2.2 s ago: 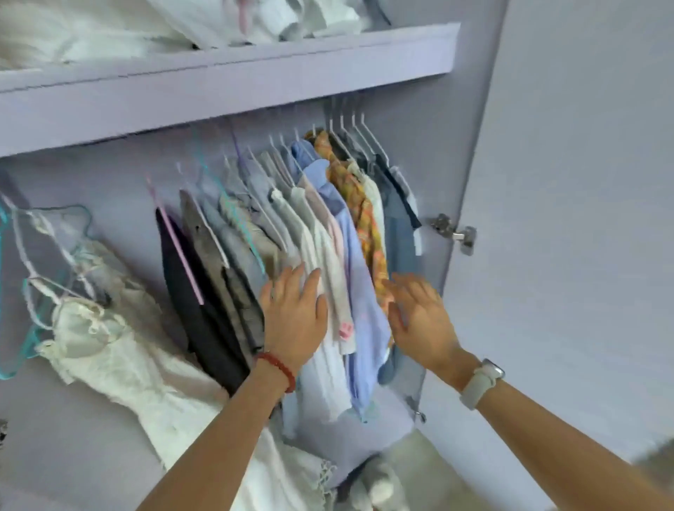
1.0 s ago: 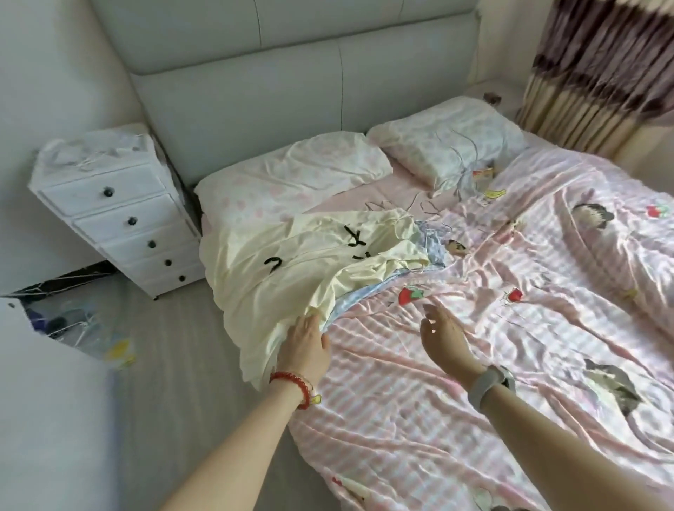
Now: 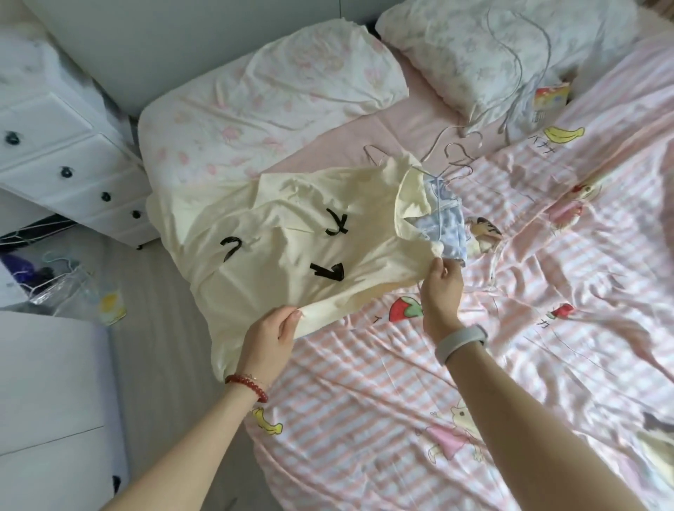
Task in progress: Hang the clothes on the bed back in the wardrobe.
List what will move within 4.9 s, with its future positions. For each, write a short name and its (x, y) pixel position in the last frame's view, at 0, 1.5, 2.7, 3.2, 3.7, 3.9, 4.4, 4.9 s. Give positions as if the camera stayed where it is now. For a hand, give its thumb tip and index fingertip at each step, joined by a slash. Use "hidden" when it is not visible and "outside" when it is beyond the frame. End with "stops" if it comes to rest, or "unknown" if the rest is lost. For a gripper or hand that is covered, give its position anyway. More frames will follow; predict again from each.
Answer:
cream dress with black bows: (290, 253) outside hidden hidden hidden hidden outside outside
right hand: (439, 261)/(428, 264) outside unknown

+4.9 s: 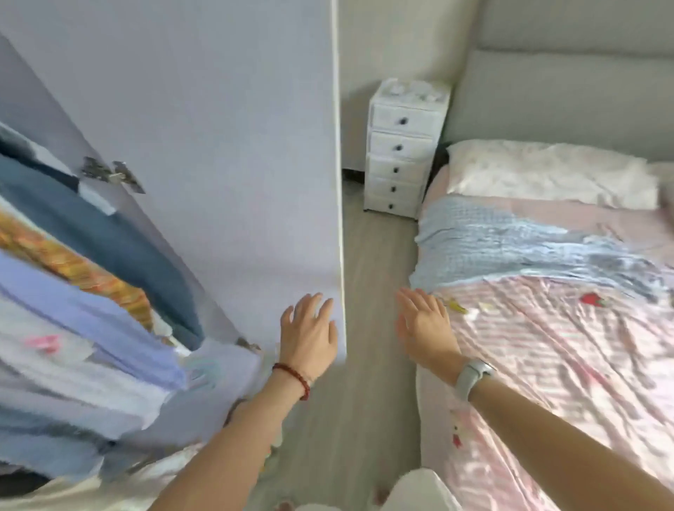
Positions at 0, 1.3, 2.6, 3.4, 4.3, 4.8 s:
blue gingham dress: (516, 251) (516, 251) (521, 232) (410, 326) (182, 422) outside
left hand: (332, 318)/(332, 294) (602, 251)/(603, 244) (569, 186)/(569, 167) (383, 297)/(388, 312) outside outside
right hand: (398, 310)/(394, 287) outside (617, 224)/(612, 223) (481, 283)/(467, 267) (145, 295)/(147, 303) outside

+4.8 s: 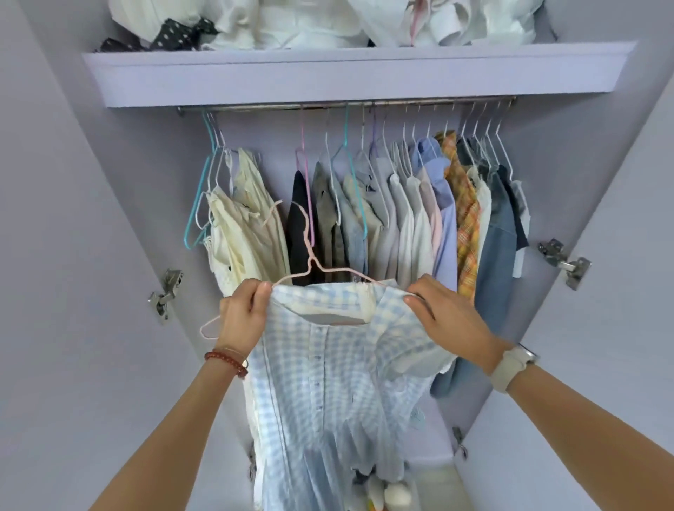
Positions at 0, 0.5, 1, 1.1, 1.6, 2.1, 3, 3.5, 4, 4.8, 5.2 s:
cream dress with black bows: (247, 237) (247, 237) (252, 285) (249, 283) (240, 281) (238, 299) (231, 314) stops
blue gingham dress: (332, 390) (323, 353) (304, 287) (297, 288) (275, 281) (264, 273) (245, 237) stops
bunch of trousers on hangers: (332, 221) (332, 221) (332, 221) (332, 221) (332, 221) (332, 221) (332, 221) (331, 244) (311, 251) (329, 224) (329, 224)
bunch of shirts on hangers: (421, 221) (421, 221) (421, 221) (421, 221) (421, 221) (421, 221) (421, 221) (421, 221) (421, 221) (412, 247) (414, 248)
left hand: (266, 280)/(264, 303) (240, 240)/(241, 230) (216, 205)/(199, 187) (214, 205)/(199, 191) (212, 195)/(209, 189) (197, 196)/(195, 195) (322, 203)/(304, 190) (294, 212)/(294, 199) (288, 204)/(286, 193) (383, 187)/(372, 167) (385, 194)/(372, 183)
right hand: (406, 294)/(407, 295) (345, 246)/(354, 254) (288, 188)/(289, 197) (277, 189)/(276, 198) (265, 176)/(264, 183) (220, 180)/(224, 186) (374, 200)/(376, 182) (361, 196)/(365, 194) (311, 195)/(312, 198) (458, 200)/(460, 190) (454, 189)/(451, 188)

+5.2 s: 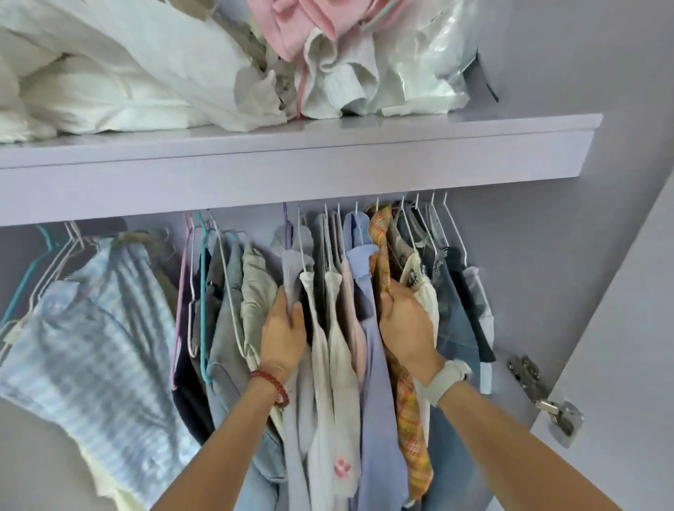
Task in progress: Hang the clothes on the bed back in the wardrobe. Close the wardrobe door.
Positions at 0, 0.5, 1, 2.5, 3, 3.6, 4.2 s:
bunch of shirts on hangers: (348, 363) (327, 370) (328, 386) stops
bunch of denim and embroidered jackets: (453, 327) (453, 327) (429, 351) (473, 455) (473, 455) (473, 455) hidden
right wardrobe door: (627, 390) (627, 390) (627, 390) (627, 390) (627, 390) hidden outside
left hand: (296, 302)/(282, 283) (293, 303)/(282, 282) (356, 286)/(327, 253) (361, 327)/(350, 287) outside unknown
right hand: (388, 291)/(386, 285) (330, 300)/(332, 303) (415, 279)/(437, 261) (459, 328)/(467, 291) unknown

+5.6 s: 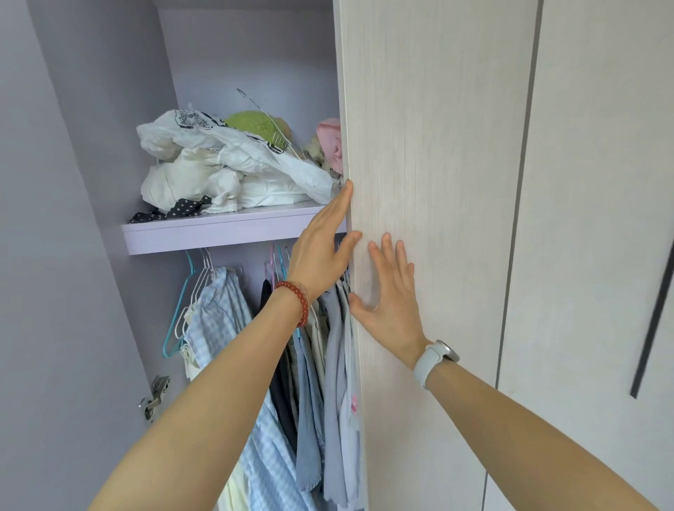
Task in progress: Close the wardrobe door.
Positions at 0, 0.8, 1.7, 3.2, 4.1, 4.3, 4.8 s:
right wardrobe door: (432, 242) (420, 337) stops
gray plush toy with orange carrot: hidden outside outside outside (309, 508) hidden hidden
left hand: (356, 229)/(345, 180) (318, 442)/(315, 413) outside outside outside (238, 490)/(236, 461) outside
right hand: (350, 291)/(372, 238) (364, 496)/(355, 459) outside outside outside (281, 482)/(280, 454) (138, 393)/(123, 358)

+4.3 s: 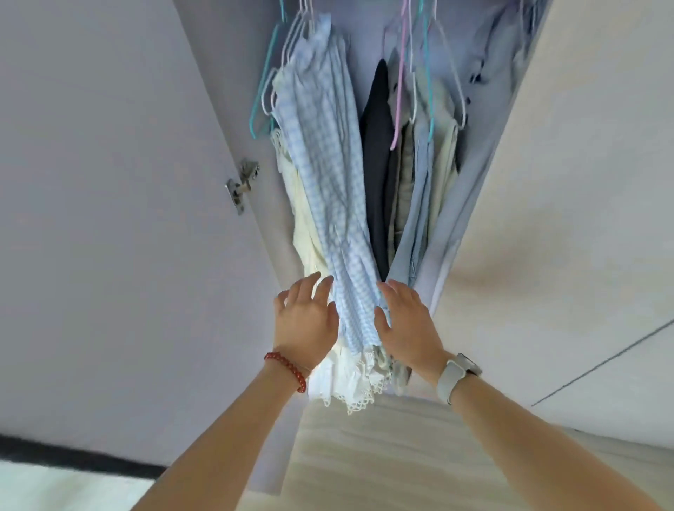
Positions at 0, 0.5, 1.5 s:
left wardrobe door with black handle: (121, 242) (121, 242) outside
right hand: (377, 304)/(378, 276) (155, 103)/(115, 12) unknown

